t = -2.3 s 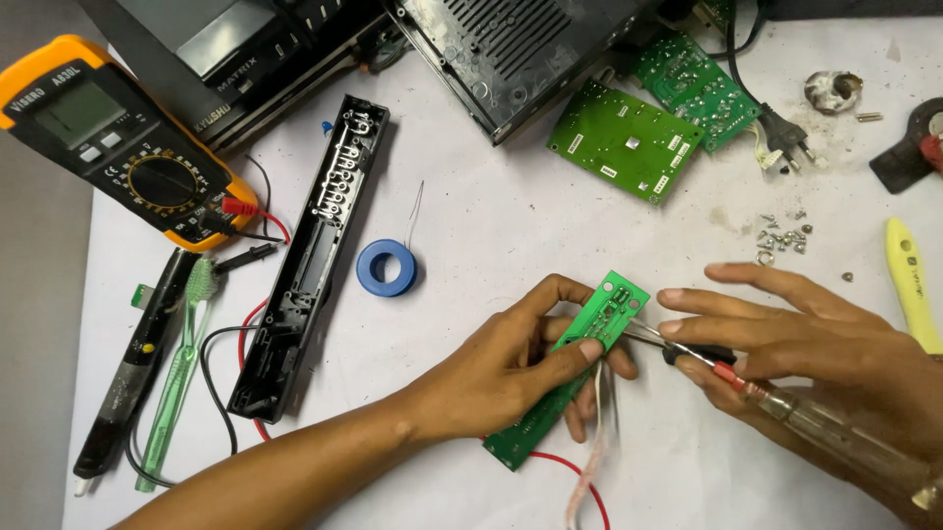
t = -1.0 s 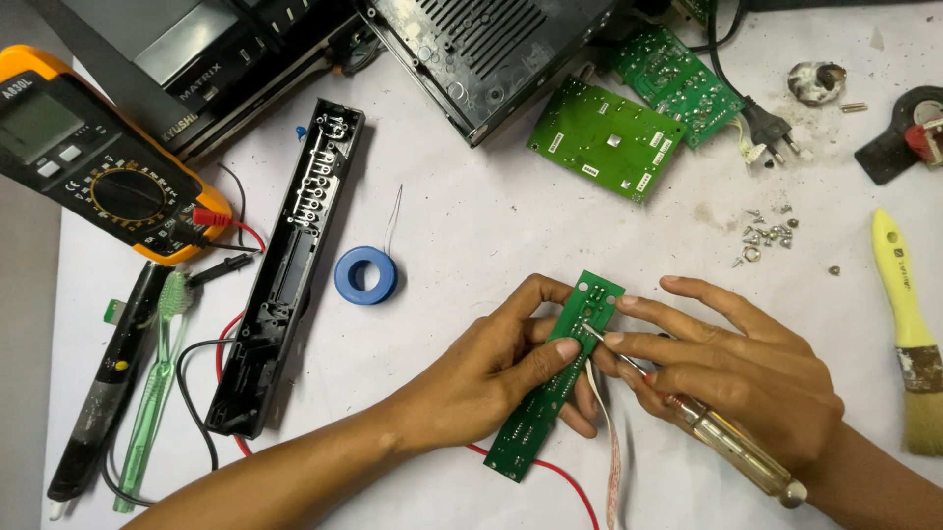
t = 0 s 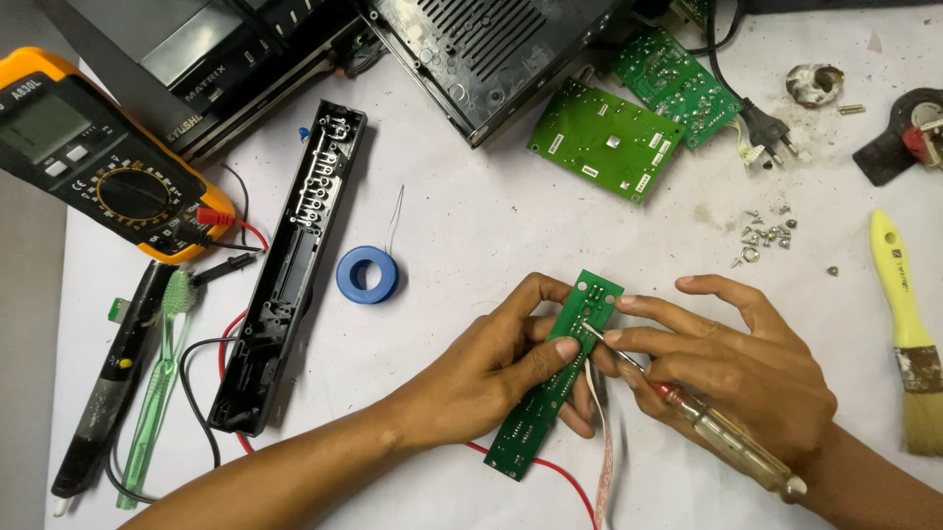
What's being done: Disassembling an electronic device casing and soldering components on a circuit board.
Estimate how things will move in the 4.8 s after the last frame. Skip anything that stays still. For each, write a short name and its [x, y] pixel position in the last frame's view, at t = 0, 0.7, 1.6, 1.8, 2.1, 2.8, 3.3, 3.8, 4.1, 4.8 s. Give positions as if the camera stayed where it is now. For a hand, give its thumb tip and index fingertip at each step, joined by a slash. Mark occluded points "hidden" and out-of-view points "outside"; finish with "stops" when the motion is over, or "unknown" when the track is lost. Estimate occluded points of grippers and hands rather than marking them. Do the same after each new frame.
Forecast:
long narrow green circuit board with ribbon cable: [554, 375] [554, 376] [561, 354] [563, 355] [563, 354] [560, 356] [561, 355] [561, 355] [561, 352] [557, 313]
clear-handled tester screwdriver with red collar: [700, 414] [731, 402] [745, 380] [735, 396] [723, 402] [729, 408] [722, 414] [716, 421] [716, 424] [702, 432]
left hand: [575, 343]/[592, 324] [577, 343]/[591, 325] [569, 342]/[596, 287] [568, 341]/[598, 289] [569, 344]/[595, 285] [549, 343]/[596, 289] [549, 344]/[595, 291] [549, 344]/[594, 286] [552, 342]/[594, 284] [540, 306]/[564, 240]
right hand: [626, 375]/[650, 397] [654, 380]/[673, 369] [659, 374]/[673, 352] [650, 369]/[655, 357] [635, 374]/[641, 363] [637, 373]/[622, 364] [635, 380]/[623, 378] [624, 392]/[617, 388] [621, 397]/[621, 396] [614, 414]/[614, 414]

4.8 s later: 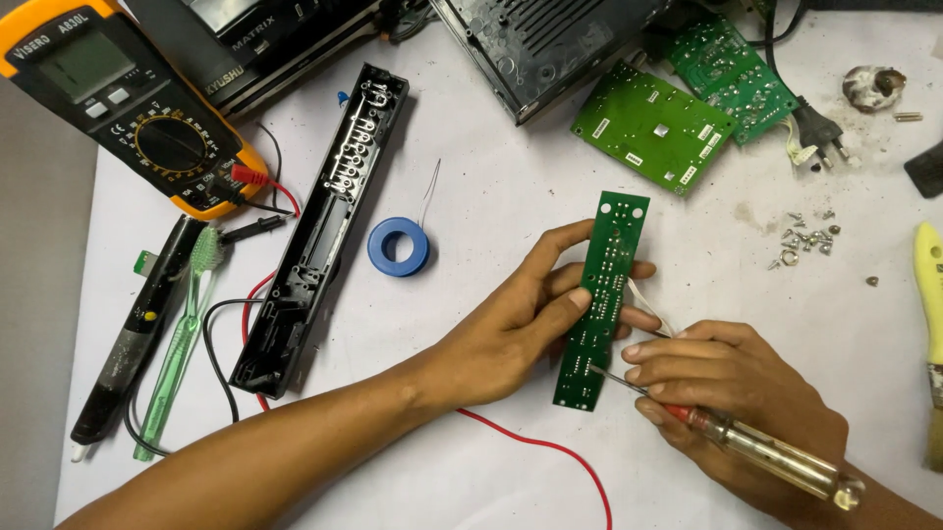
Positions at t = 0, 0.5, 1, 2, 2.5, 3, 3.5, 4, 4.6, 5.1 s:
long narrow green circuit board with ribbon cable: [601, 300] [592, 269] [583, 265] [572, 265] [571, 264] [572, 267] [575, 265] [574, 263] [573, 258] [600, 257]
clear-handled tester screwdriver with red collar: [729, 433] [740, 432] [703, 437] [680, 420] [680, 420] [675, 411] [679, 427] [680, 415] [685, 420] [757, 406]
left hand: [586, 291]/[613, 226] [577, 282]/[581, 200] [596, 305]/[591, 266] [589, 303]/[577, 273] [589, 302]/[577, 273] [590, 307]/[579, 267] [591, 303]/[585, 265] [593, 306]/[581, 268] [590, 297]/[581, 251] [596, 300]/[602, 239]
right hand: [638, 408]/[637, 409] [662, 398]/[659, 392] [642, 398]/[663, 391] [655, 402]/[647, 377] [631, 374]/[646, 379] [626, 364]/[642, 367] [632, 375]/[653, 392] [630, 358]/[655, 367] [633, 366]/[657, 375] [674, 379]/[699, 361]

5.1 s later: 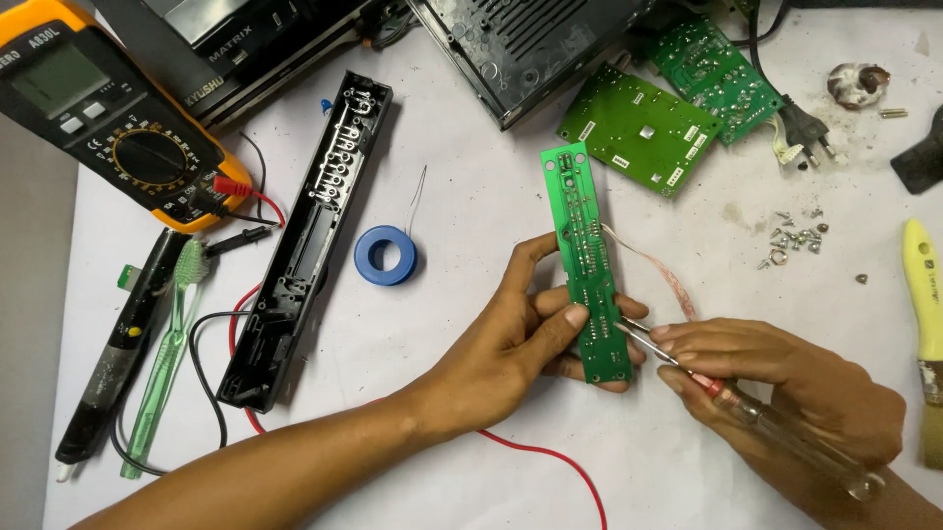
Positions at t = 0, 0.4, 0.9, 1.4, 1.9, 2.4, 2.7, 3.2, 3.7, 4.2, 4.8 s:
long narrow green circuit board with ribbon cable: [586, 264] [571, 266] stops
clear-handled tester screwdriver with red collar: [748, 409] [697, 445] [667, 437] [657, 447] [648, 436] [649, 441] [647, 439] [646, 436] [655, 452] [669, 450] [661, 443]
left hand: [583, 308]/[588, 245] [576, 301]/[566, 273] [577, 303]/[554, 282] [577, 307]/[568, 273] [576, 301]/[558, 280] stops
right hand: [665, 383]/[689, 365] [647, 404]/[648, 391] [628, 407]/[646, 399] [625, 401]/[636, 399] [614, 384]/[629, 385] [614, 387]/[637, 397] [611, 384]/[632, 384] [607, 378]/[632, 390] [631, 402]/[644, 417] [628, 407]/[644, 413] [621, 398]/[644, 411]

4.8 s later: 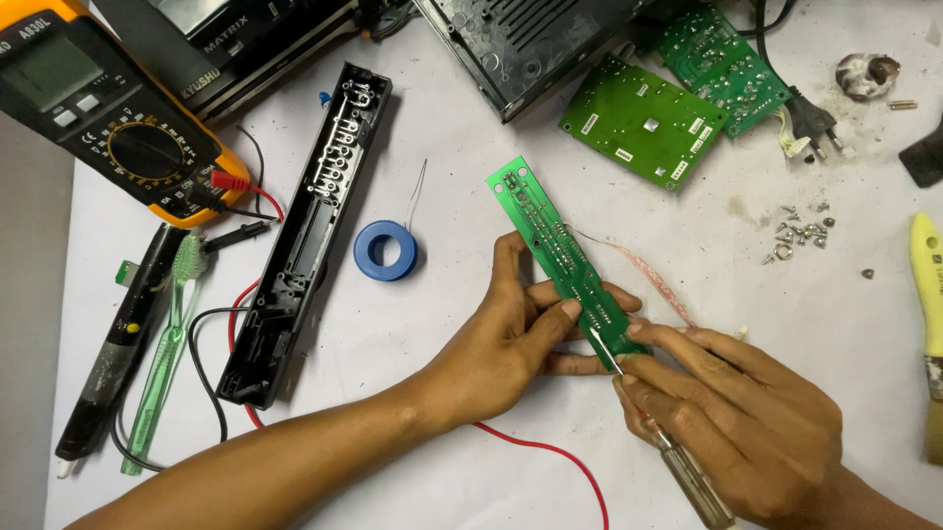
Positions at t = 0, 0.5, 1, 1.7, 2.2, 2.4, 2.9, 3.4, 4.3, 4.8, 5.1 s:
long narrow green circuit board with ribbon cable: [567, 265] [566, 264] [569, 265] [568, 264] [570, 265] [575, 264] [589, 270] [591, 272] stops
clear-handled tester screwdriver with red collar: [663, 439] [678, 444] [687, 441] [703, 435] [704, 436] [731, 437] [750, 409] [737, 406] [735, 402] [740, 404] [744, 414]
left hand: [578, 296]/[563, 277] [578, 297]/[560, 279] [578, 297]/[563, 276] [579, 297]/[563, 276] [581, 302]/[565, 277] [584, 301]/[570, 270] [591, 312]/[601, 243] [590, 315]/[601, 246] stops
right hand: [622, 393]/[646, 406] [633, 394]/[648, 401] [636, 381]/[641, 390] [647, 391]/[632, 392] [651, 394]/[638, 401] [651, 398]/[652, 387] [663, 385]/[650, 368] [655, 384]/[643, 367] [651, 389]/[642, 371] [651, 388]/[645, 373] [654, 387]/[652, 376]

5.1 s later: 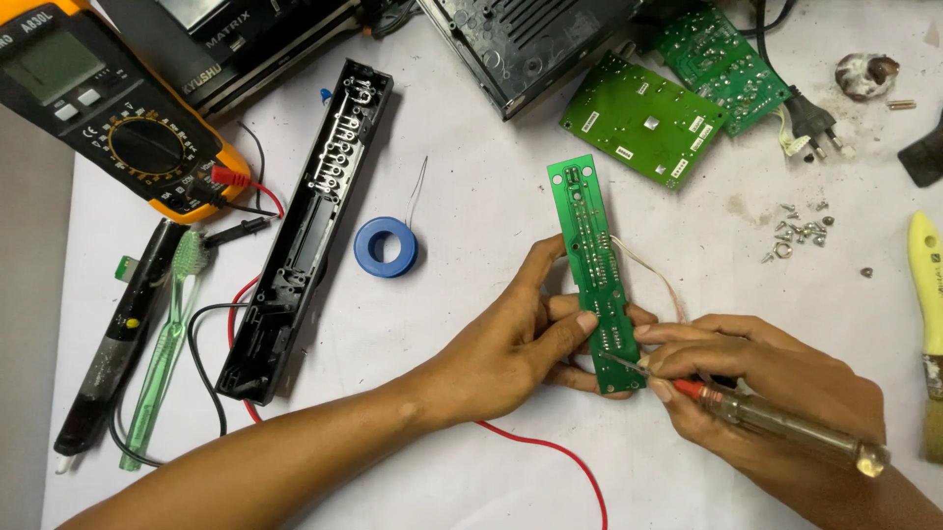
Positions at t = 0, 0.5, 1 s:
right hand: [655, 384]/[653, 373] [659, 389]/[654, 376] [658, 406]/[642, 387]

